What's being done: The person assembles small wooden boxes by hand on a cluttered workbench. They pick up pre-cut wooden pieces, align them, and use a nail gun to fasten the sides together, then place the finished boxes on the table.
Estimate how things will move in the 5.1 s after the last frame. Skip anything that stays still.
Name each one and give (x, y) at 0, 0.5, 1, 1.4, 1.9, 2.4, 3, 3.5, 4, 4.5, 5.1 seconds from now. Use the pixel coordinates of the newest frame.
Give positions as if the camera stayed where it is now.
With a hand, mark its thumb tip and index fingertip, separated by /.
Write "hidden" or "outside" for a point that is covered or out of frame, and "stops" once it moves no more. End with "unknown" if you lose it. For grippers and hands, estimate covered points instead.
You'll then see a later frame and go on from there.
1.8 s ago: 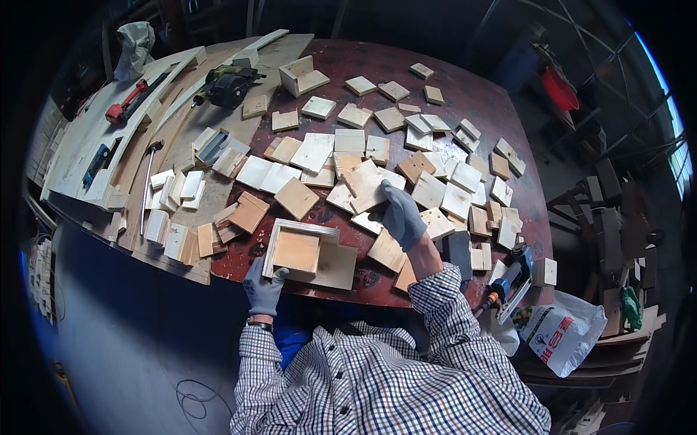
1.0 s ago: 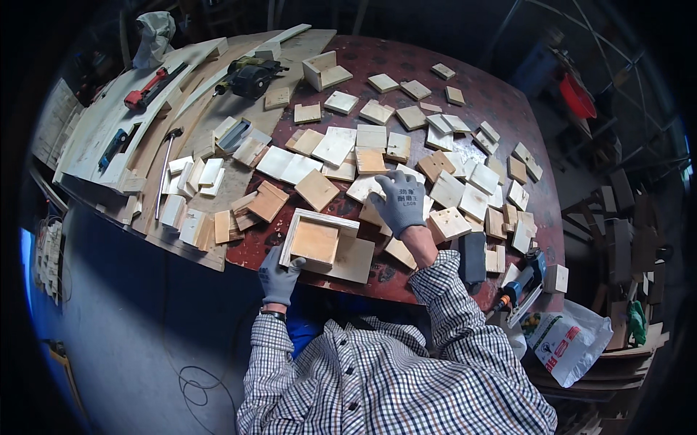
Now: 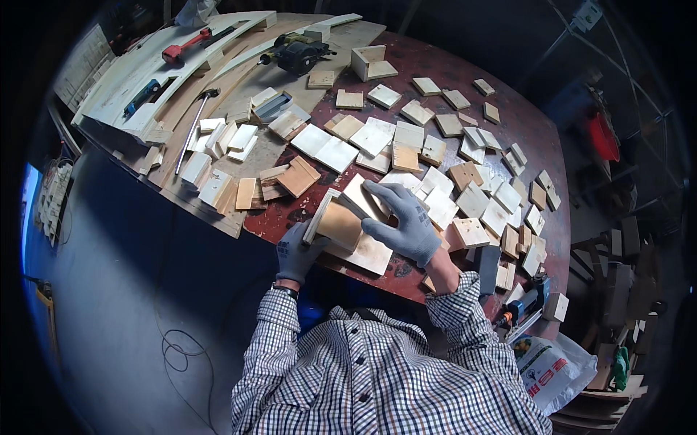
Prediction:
plain beige plywood square: (363, 198) (335, 218) (337, 220) (336, 218) (330, 219) (332, 221) (339, 221) (339, 221) (339, 221) (340, 222) (275, 196)
white plywood square: (494, 216) (494, 216) (494, 216) (494, 216) (494, 216) (494, 216) (494, 216) (494, 216) (511, 214) (510, 189) (510, 189)
left hand: (327, 239)/(313, 222) (327, 239)/(314, 223) (327, 237)/(313, 222) (313, 245)/(295, 204) (327, 246)/(336, 199) (342, 246)/(333, 197) (329, 225)/(324, 184) (329, 264)/(327, 226) (298, 281)/(275, 244) (355, 247)/(331, 205) (249, 202)/(258, 194)
right hand: (367, 223)/(366, 188) (339, 243)/(340, 209) (346, 242)/(350, 203) (387, 263)/(382, 249) (364, 265)/(365, 246) (358, 271)/(362, 250) (371, 275)/(378, 251) (489, 232)/(502, 217) (515, 206)/(522, 206) (452, 178)/(467, 174) (471, 187)/(462, 186)

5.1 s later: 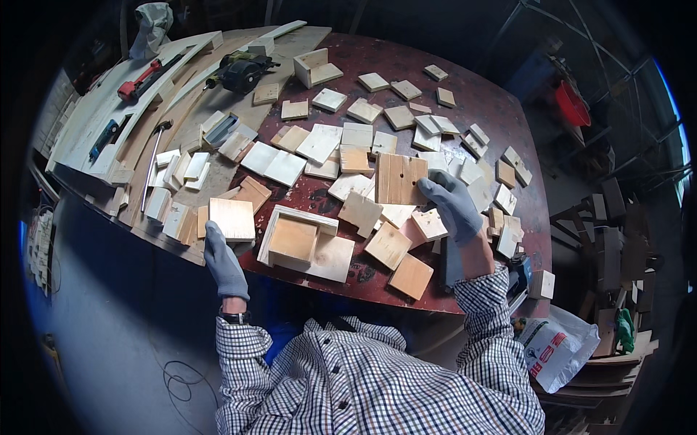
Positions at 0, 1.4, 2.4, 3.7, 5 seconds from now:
plain beige plywood square: (232, 219) (240, 233) stops
brown wood square with two holes: (402, 179) (296, 233) (292, 232) (257, 213) (263, 222)
left hand: (207, 229)/(217, 219) (285, 256)/(284, 219) (272, 256)/(280, 219) (262, 247)/(242, 215) (265, 249)/(255, 239)
right hand: (421, 180)/(414, 180) (316, 272)/(326, 211) (320, 268)/(336, 230) (307, 275)/(318, 240) (295, 249)/(316, 240)

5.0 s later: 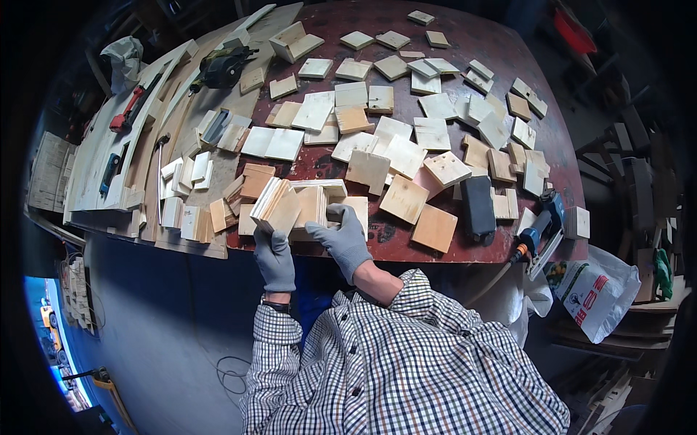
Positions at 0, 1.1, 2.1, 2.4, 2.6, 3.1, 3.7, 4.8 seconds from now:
brown wood square with two holes: (270, 203) (274, 205) (266, 205) (288, 216) (303, 221) (281, 225) (307, 210) (314, 210)
orange-faced plywood square: (308, 209) (289, 210) (278, 208) (300, 215) (319, 221) (344, 233) (364, 235) (375, 229)
left hand: (277, 229)/(268, 222) (281, 230)/(268, 220) (270, 227)/(272, 224) (298, 245)/(272, 219) (317, 253)/(285, 222) (304, 254)/(275, 225) (307, 236)/(303, 191) (314, 236)/(309, 194)
right hand: (307, 223)/(330, 209) (313, 233)/(330, 202) (315, 236)/(310, 204) (319, 236)/(331, 191) (305, 256)/(319, 192) (345, 263)/(355, 205) (362, 255)/(373, 213) (368, 252)/(384, 211)

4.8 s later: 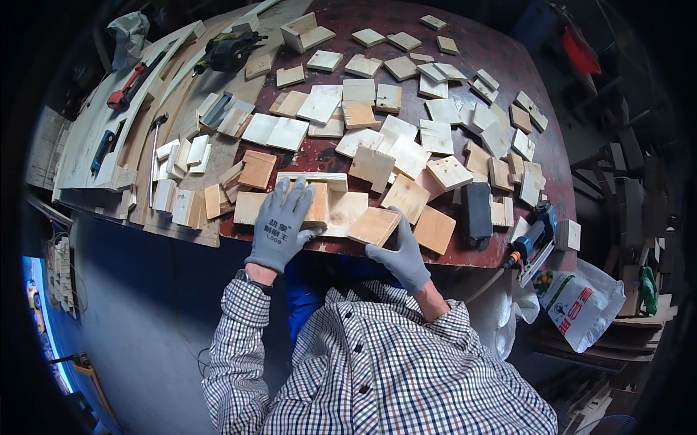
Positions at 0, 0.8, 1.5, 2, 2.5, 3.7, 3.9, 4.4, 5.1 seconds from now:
brown wood square with two holes: (311, 203) (294, 209) (278, 212) (282, 209) (283, 208) (279, 207) (277, 208) (281, 207) (315, 276)
orange-faced plywood square: (374, 226) (356, 230) (350, 235) (353, 235) (356, 237) (353, 235) (353, 235) (353, 236) (347, 258)
left hand: (309, 230)/(308, 186) (295, 235)/(292, 190) (287, 238)/(284, 190) (289, 234)/(287, 190) (295, 238)/(281, 186) (282, 235)/(287, 187) (281, 234)/(282, 188) (282, 226)/(285, 189) (321, 286)/(305, 255)
right hand: (366, 249)/(383, 209) (348, 257)/(374, 210) (350, 271)/(365, 222) (349, 270)/(367, 219) (349, 269)/(372, 217) (348, 266)/(368, 217) (348, 267)/(368, 217) (348, 268)/(368, 218) (348, 297)/(345, 229)

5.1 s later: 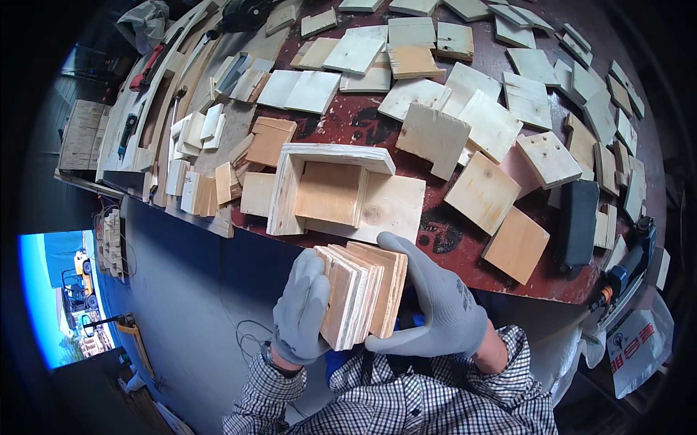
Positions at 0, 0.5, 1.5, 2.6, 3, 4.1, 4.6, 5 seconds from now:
brown wood square with two holes: (337, 298) (243, 273) (325, 205) (321, 184) (326, 183) (336, 176) (319, 185) (313, 181)
orange-faced plywood square: (381, 287) (286, 264) (358, 195) hidden hidden hidden hidden hidden
orange grained plywood square: (328, 194) (327, 192) (425, 222) (425, 237) stops
left hand: (347, 308)/(322, 271) (286, 294)/(249, 262) (315, 224)/(316, 187) (312, 214)/(300, 160) (293, 214)/(306, 157) (309, 202)/(303, 154) (307, 224)/(302, 172) (296, 218)/(292, 166)
right hand: (373, 346)/(385, 238) (356, 223)/(361, 172) (394, 272)/(404, 235) (345, 226)/(369, 196) (361, 225)/(366, 182) (364, 219)/(375, 188) (331, 216)/(359, 160) (370, 238)/(390, 174)

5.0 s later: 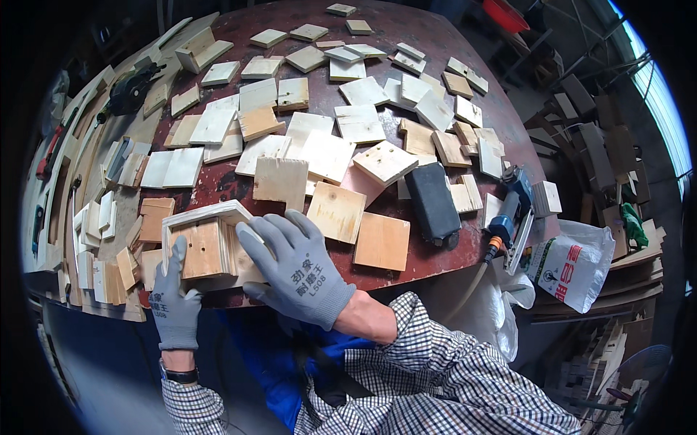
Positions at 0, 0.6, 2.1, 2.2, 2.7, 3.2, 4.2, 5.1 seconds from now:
thick pale block with drilled holes: (384, 162) (404, 124) hidden hidden hidden hidden (374, 128) (374, 128)
thin pink square panel: (364, 184) (364, 184) (364, 184) (364, 184) (365, 171) (377, 143) (386, 173) (383, 179)
right hand: (257, 282)/(252, 220) (425, 129)/(429, 127) (370, 148)/(355, 122) (374, 171)/(356, 138) (379, 182)/(358, 147) (394, 126)/(395, 122) (395, 150)/(386, 150) (387, 161)/(374, 147)

